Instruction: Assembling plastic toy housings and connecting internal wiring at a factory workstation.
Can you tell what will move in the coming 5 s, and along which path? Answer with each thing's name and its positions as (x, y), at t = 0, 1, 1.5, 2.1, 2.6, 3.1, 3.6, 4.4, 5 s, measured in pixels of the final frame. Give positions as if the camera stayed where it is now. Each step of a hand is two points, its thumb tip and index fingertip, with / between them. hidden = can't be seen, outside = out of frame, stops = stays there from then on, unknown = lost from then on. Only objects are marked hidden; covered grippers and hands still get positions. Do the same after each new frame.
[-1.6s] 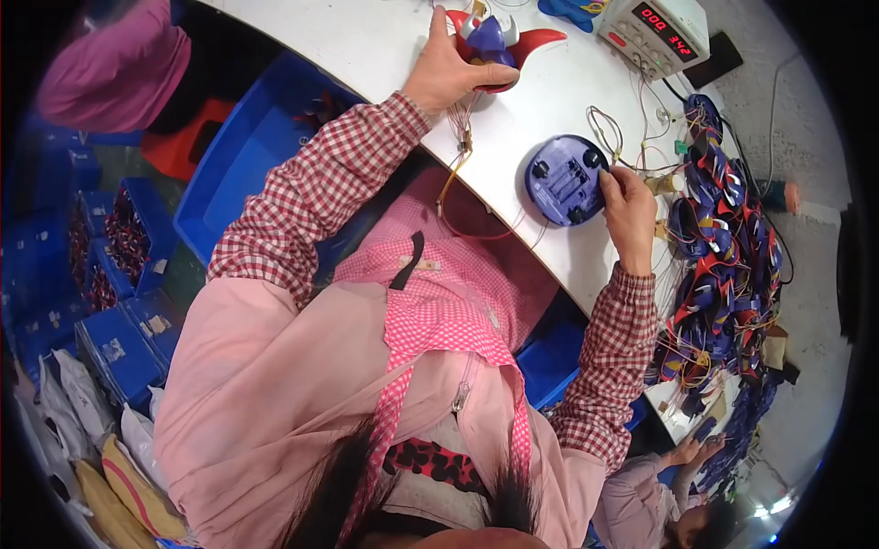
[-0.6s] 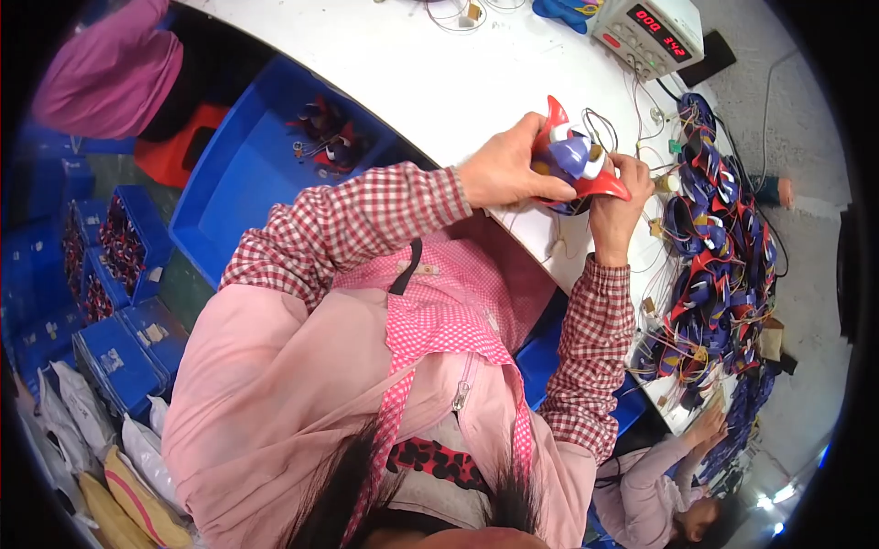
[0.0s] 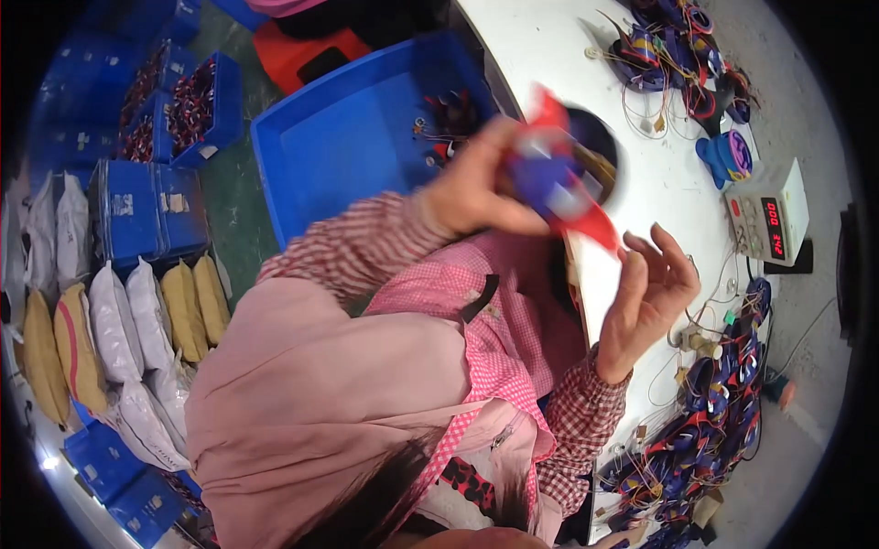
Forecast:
purple horned toy head with red collar: hidden hidden hidden (749, 434) (746, 434) hidden hidden (662, 185) (676, 191)
round purple toy base: hidden hidden hidden hidden (729, 450) hidden (713, 524) (648, 341) (645, 336)
wire harness with circuit boards: hidden hidden hidden hidden hidden hidden (737, 492) (623, 223) (632, 226)
left hand: (536, 236)/(554, 135) (393, 83)/(384, 72) (561, 182)/(576, 166) (736, 433)/(761, 432) (734, 432)/(755, 423) unknown
right hand: (632, 252)/(662, 242) (549, 208)/(571, 191) (605, 346)/(640, 347) (722, 437)/(725, 437) (722, 445)/(727, 446) unknown

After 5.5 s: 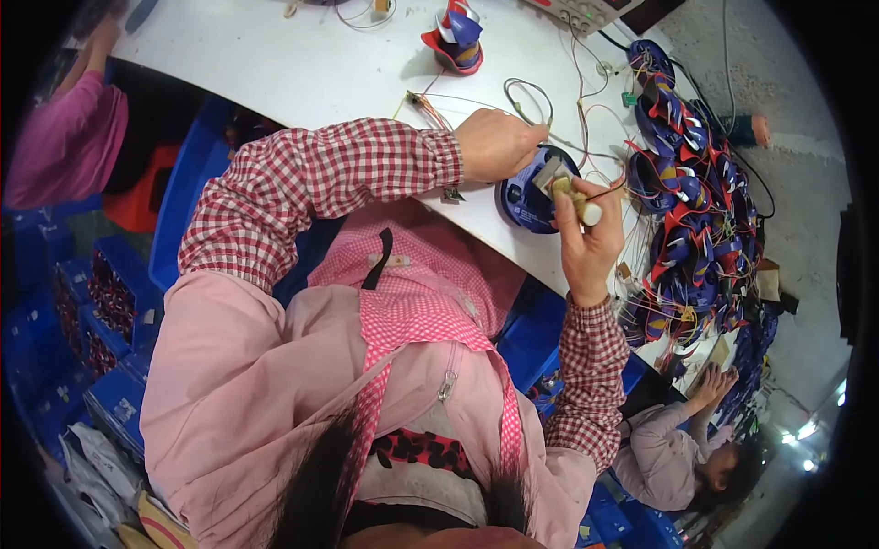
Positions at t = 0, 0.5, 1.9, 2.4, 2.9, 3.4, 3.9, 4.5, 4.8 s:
wire harness with circuit boards: (423, 107) (423, 107) (407, 148) (399, 111) (399, 110) (398, 110) (380, 106) (387, 111) (387, 112)
beige battery test plug with leads: (569, 192) (552, 207) (569, 211) (560, 207) stops
left hand: (530, 151)/(525, 141) (536, 157)/(535, 147) (431, 99)/(439, 87) (366, 186)/(365, 170) (370, 195)/(389, 188) (388, 187)/(396, 185) (366, 190)/(373, 186) (360, 182)/(376, 176) (370, 181)/(383, 175)
right hand: (567, 195)/(578, 183) (545, 203)/(555, 195) (565, 209)/(575, 200) (389, 187)/(390, 157) (448, 155)/(443, 147) (434, 167)/(438, 148) (389, 84)/(391, 71) (440, 114)/(448, 83) (422, 179)/(425, 159)

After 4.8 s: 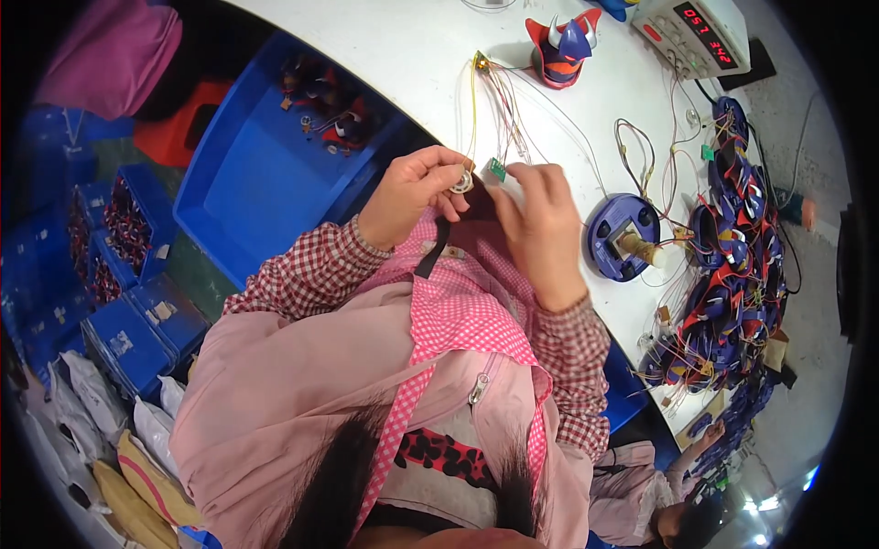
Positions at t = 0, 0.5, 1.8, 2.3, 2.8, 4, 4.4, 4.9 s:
round purple toy base: (622, 237) (622, 237) (622, 237) (622, 237) (622, 237) (637, 251) (646, 234) (639, 253)
beige battery test plug with leads: (639, 248) (639, 248) (639, 248) (639, 248) (639, 248) (639, 245) (630, 255) (704, 169)
left hand: (457, 169)/(470, 166) (499, 167)/(502, 175) (492, 164)/(481, 174) (490, 161)/(481, 172) (490, 162)/(481, 173) (587, 277)/(628, 191) (600, 266)/(634, 189) (558, 191)/(563, 125)
right hand: (516, 183)/(525, 164) (531, 169)/(531, 159) (499, 191)/(505, 186) (497, 190)/(504, 187) (497, 191)/(505, 188) (625, 239)/(650, 229) (627, 239)/(635, 239) (704, 149)/(700, 155)

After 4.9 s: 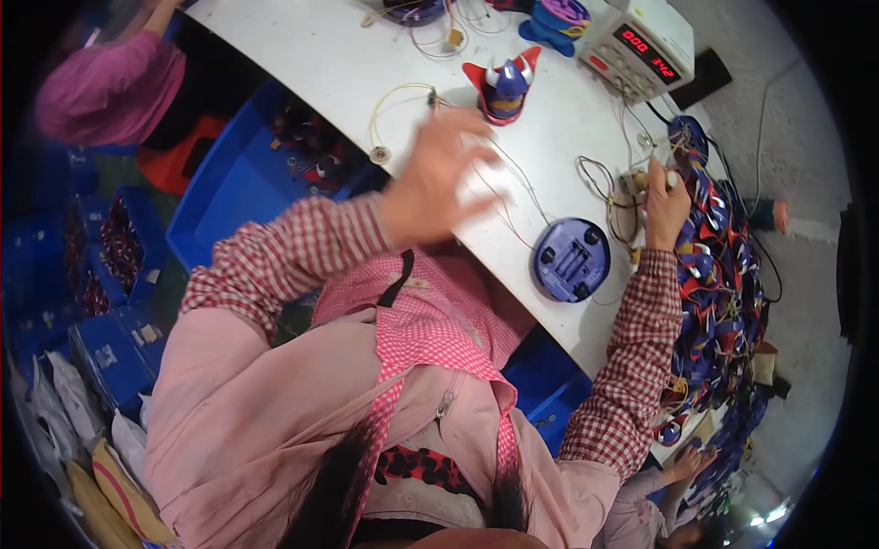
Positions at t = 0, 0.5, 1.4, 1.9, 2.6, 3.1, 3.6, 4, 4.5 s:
purple horned toy head with red collar: (504, 88) (508, 83) (543, 136) (573, 231) (499, 156) (199, 151) (243, 138) (262, 151) (262, 151)
round purple toy base: (570, 259) (570, 259) (570, 259) (563, 271) (519, 195) (215, 142) (252, 129) (248, 152) (248, 152)
wire harness with circuit boards: (426, 99) (421, 128) (543, 236) (531, 291) (512, 255) (252, 192) (262, 183) (278, 181) (285, 191)
beige battery test plug with leads: (655, 180) (636, 171) stops
left hand: (497, 213)/(495, 152) (494, 102)/(481, 81) (539, 145)/(551, 145) (560, 263)/(568, 234) (498, 179)/(520, 147) (188, 158)/(203, 143) (241, 138)/(244, 137) (249, 165)/(249, 163) (263, 187)/(248, 194)
right hand: (651, 160)/(650, 168) (439, 128)/(456, 105) (571, 206)/(568, 193) (602, 233)/(615, 227) (648, 211)/(638, 191) (617, 228)/(636, 220) (588, 227)/(609, 219) (579, 220)/(598, 216) (578, 216)/(598, 215)

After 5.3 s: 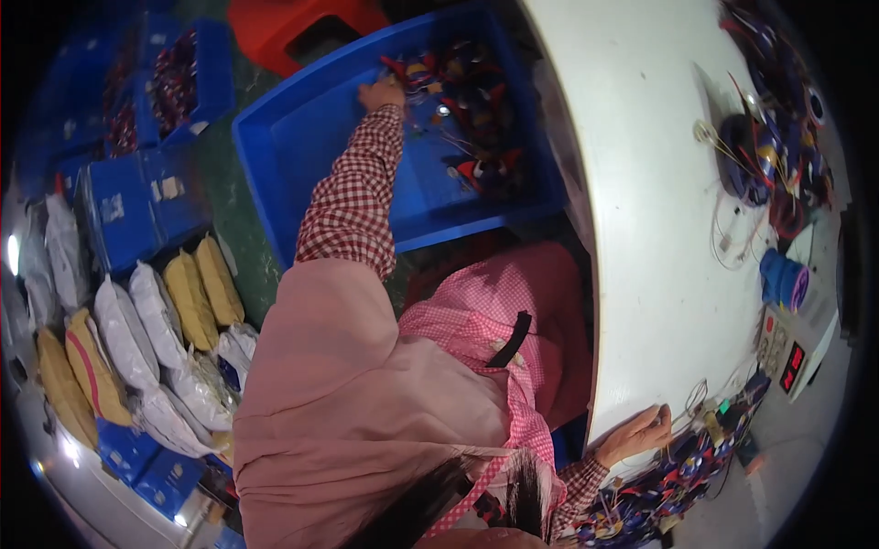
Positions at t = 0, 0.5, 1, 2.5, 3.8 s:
purple horned toy head with red collar: hidden hidden hidden (711, 525) (709, 245)
wire harness with circuit boards: hidden hidden hidden (669, 477) (630, 280)
left hand: (398, 84)/(389, 87) (355, 56)/(352, 55) (610, 388)/(622, 383) outside/(755, 501) (693, 289)/(709, 243)
right hand: (658, 409)/(667, 408) (645, 408)/(661, 408) (666, 451)/(658, 440) (626, 467)/(622, 458) (624, 464)/(615, 462)

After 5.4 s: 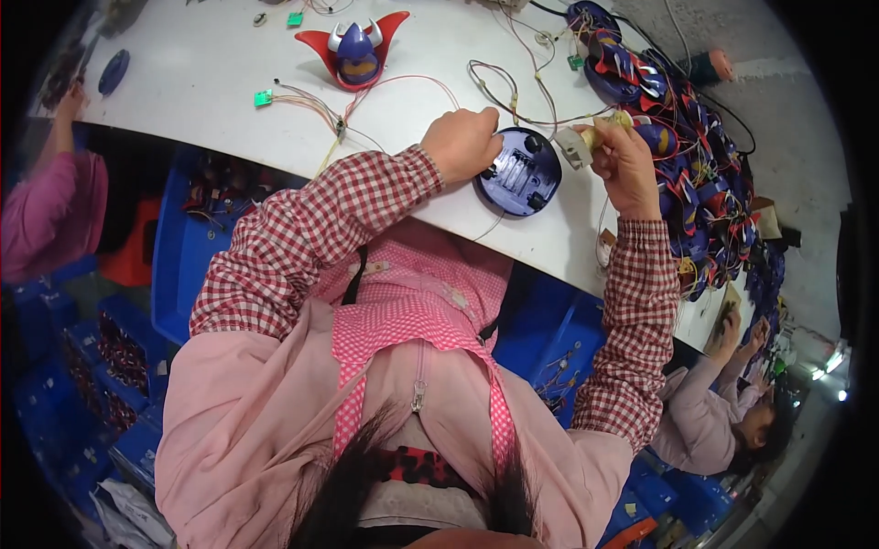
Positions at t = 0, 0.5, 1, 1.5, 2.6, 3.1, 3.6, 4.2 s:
round purple toy base: (518, 172) (521, 174) (504, 149) (505, 148) (550, 153) stops
wire harness with circuit boards: (323, 117) (323, 117) (323, 117) (323, 117) (323, 117) (323, 117) (317, 114) (285, 115)
beige battery test plug with leads: (588, 140) (549, 179) (507, 157) (488, 158) hidden (558, 151) stops
left hand: (499, 138)/(485, 131) (495, 140)/(488, 133) (467, 121)/(465, 118) (454, 117)/(457, 115) (446, 128)/(456, 103) (270, 202)/(265, 190) (263, 102)/(256, 88) (244, 133)/(234, 122)
right hand: (599, 121)/(586, 127) (531, 175)/(547, 162) (488, 169)/(509, 155) (474, 162)/(494, 151) (512, 121)/(519, 115) (402, 181)/(411, 154) (350, 124)/(358, 118) (324, 110)/(331, 102)

